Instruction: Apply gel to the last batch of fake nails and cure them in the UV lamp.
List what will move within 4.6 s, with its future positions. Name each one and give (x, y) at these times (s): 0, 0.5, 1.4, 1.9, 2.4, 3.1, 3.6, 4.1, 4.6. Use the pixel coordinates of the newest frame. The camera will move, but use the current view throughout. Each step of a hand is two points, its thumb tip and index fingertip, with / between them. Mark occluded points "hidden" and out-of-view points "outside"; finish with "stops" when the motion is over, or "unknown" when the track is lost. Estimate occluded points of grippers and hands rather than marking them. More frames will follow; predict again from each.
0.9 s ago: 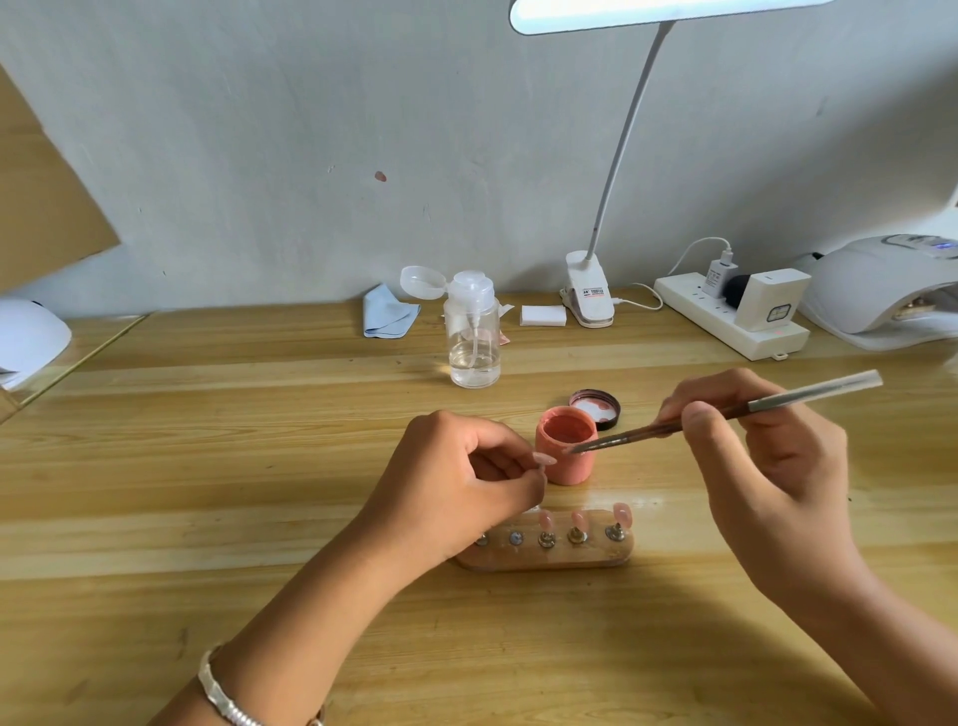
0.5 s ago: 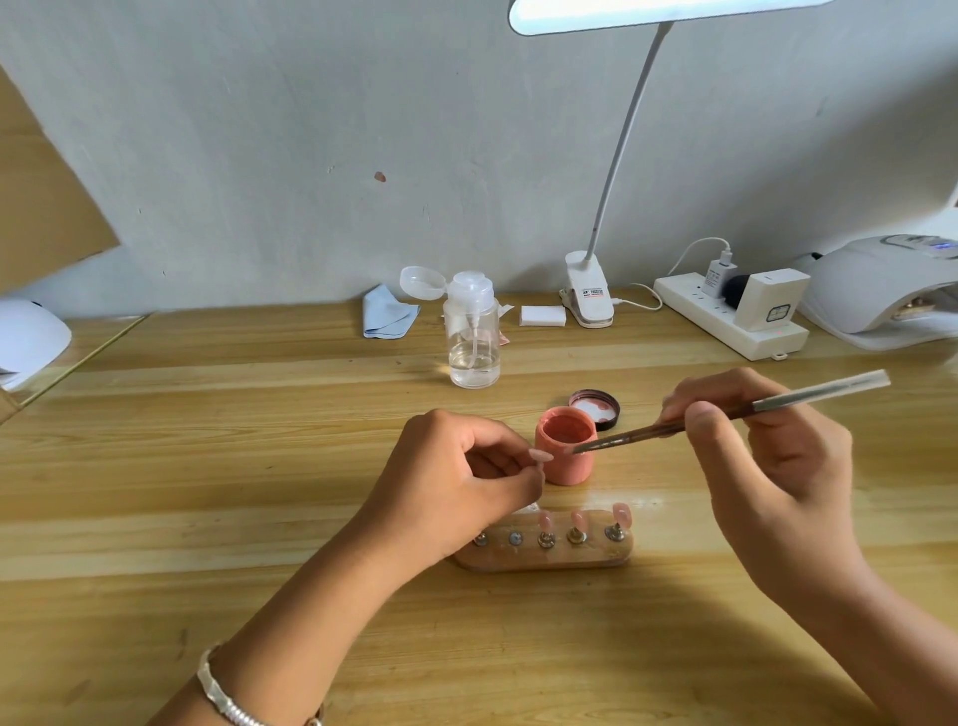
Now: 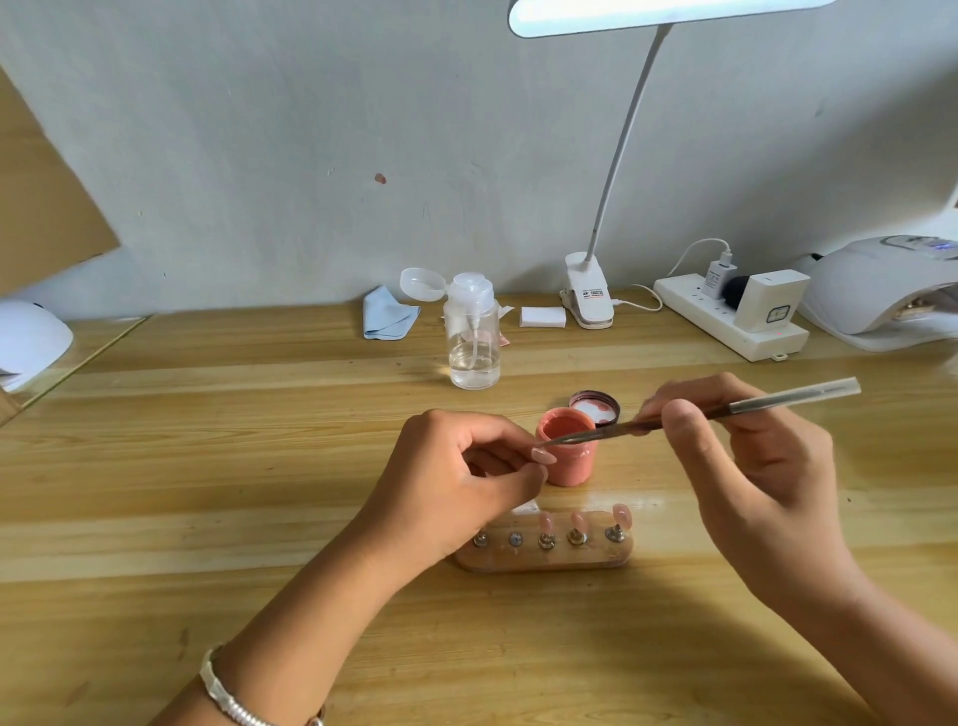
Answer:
thin nail gel brush: (704, 415) (728, 419) (728, 409) (717, 411) (672, 431) (680, 430) (689, 426) (691, 399) (601, 433)
pink fake nail on metal stand: (543, 461) (537, 456) (517, 531) stops
pink fake nail on metal stand: (481, 537) (481, 537) (481, 527) (485, 507) (516, 467) (518, 468) (518, 466) (489, 485) (481, 526)
left hand: (545, 474)/(556, 461) (541, 467)/(554, 462) (485, 558)/(500, 527) (482, 516)/(493, 506) (513, 483)/(522, 474) (514, 487)/(520, 477) (513, 486)/(522, 474) (489, 503)/(497, 489) (489, 550)/(494, 529)
right hand: (677, 400)/(647, 418) (695, 405)/(667, 430) (706, 396)/(678, 421) (696, 400)/(666, 425) (642, 424)/(614, 426) (652, 420)/(624, 432) (662, 416)/(632, 427) (661, 397)/(641, 393) (597, 438)/(568, 402)

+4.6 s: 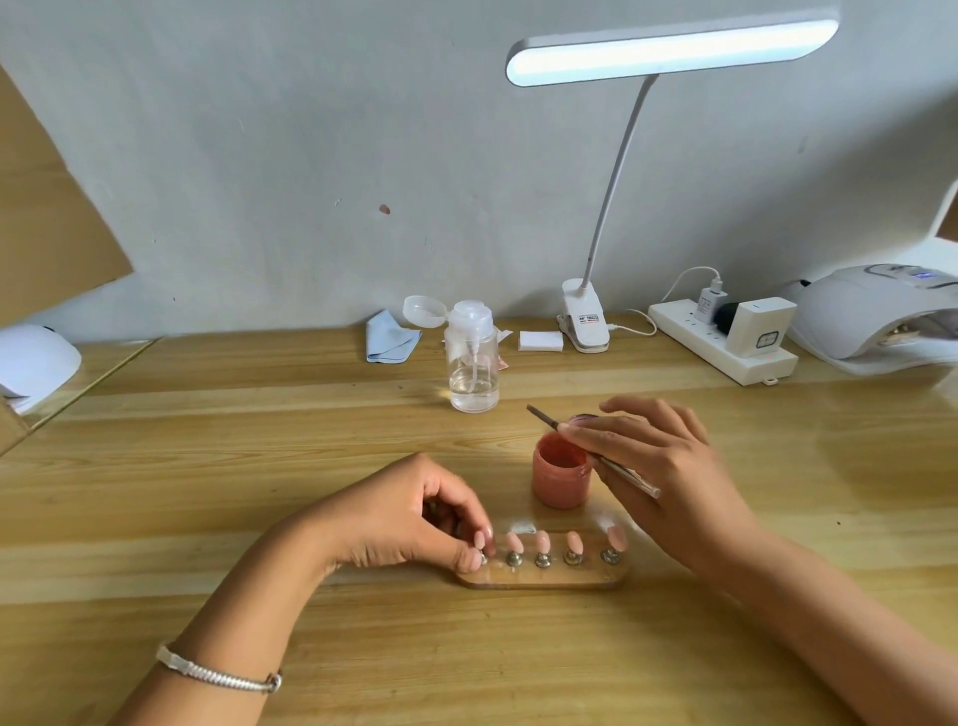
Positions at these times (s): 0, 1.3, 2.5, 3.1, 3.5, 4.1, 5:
thin nail gel brush: (599, 455) (515, 503) hidden hidden hidden hidden hidden
wooden holder with pink fake nails: (542, 564) hidden (860, 400) (925, 377) (915, 359) (911, 358) (884, 346)
pink fake nail on metal stand: (515, 551) hidden (851, 403) hidden hidden hidden hidden
pink fake nail on metal stand: (481, 548) hidden (832, 422) hidden hidden hidden hidden
wooden holder with fake nails: hidden hidden (921, 345) outside outside outside outside

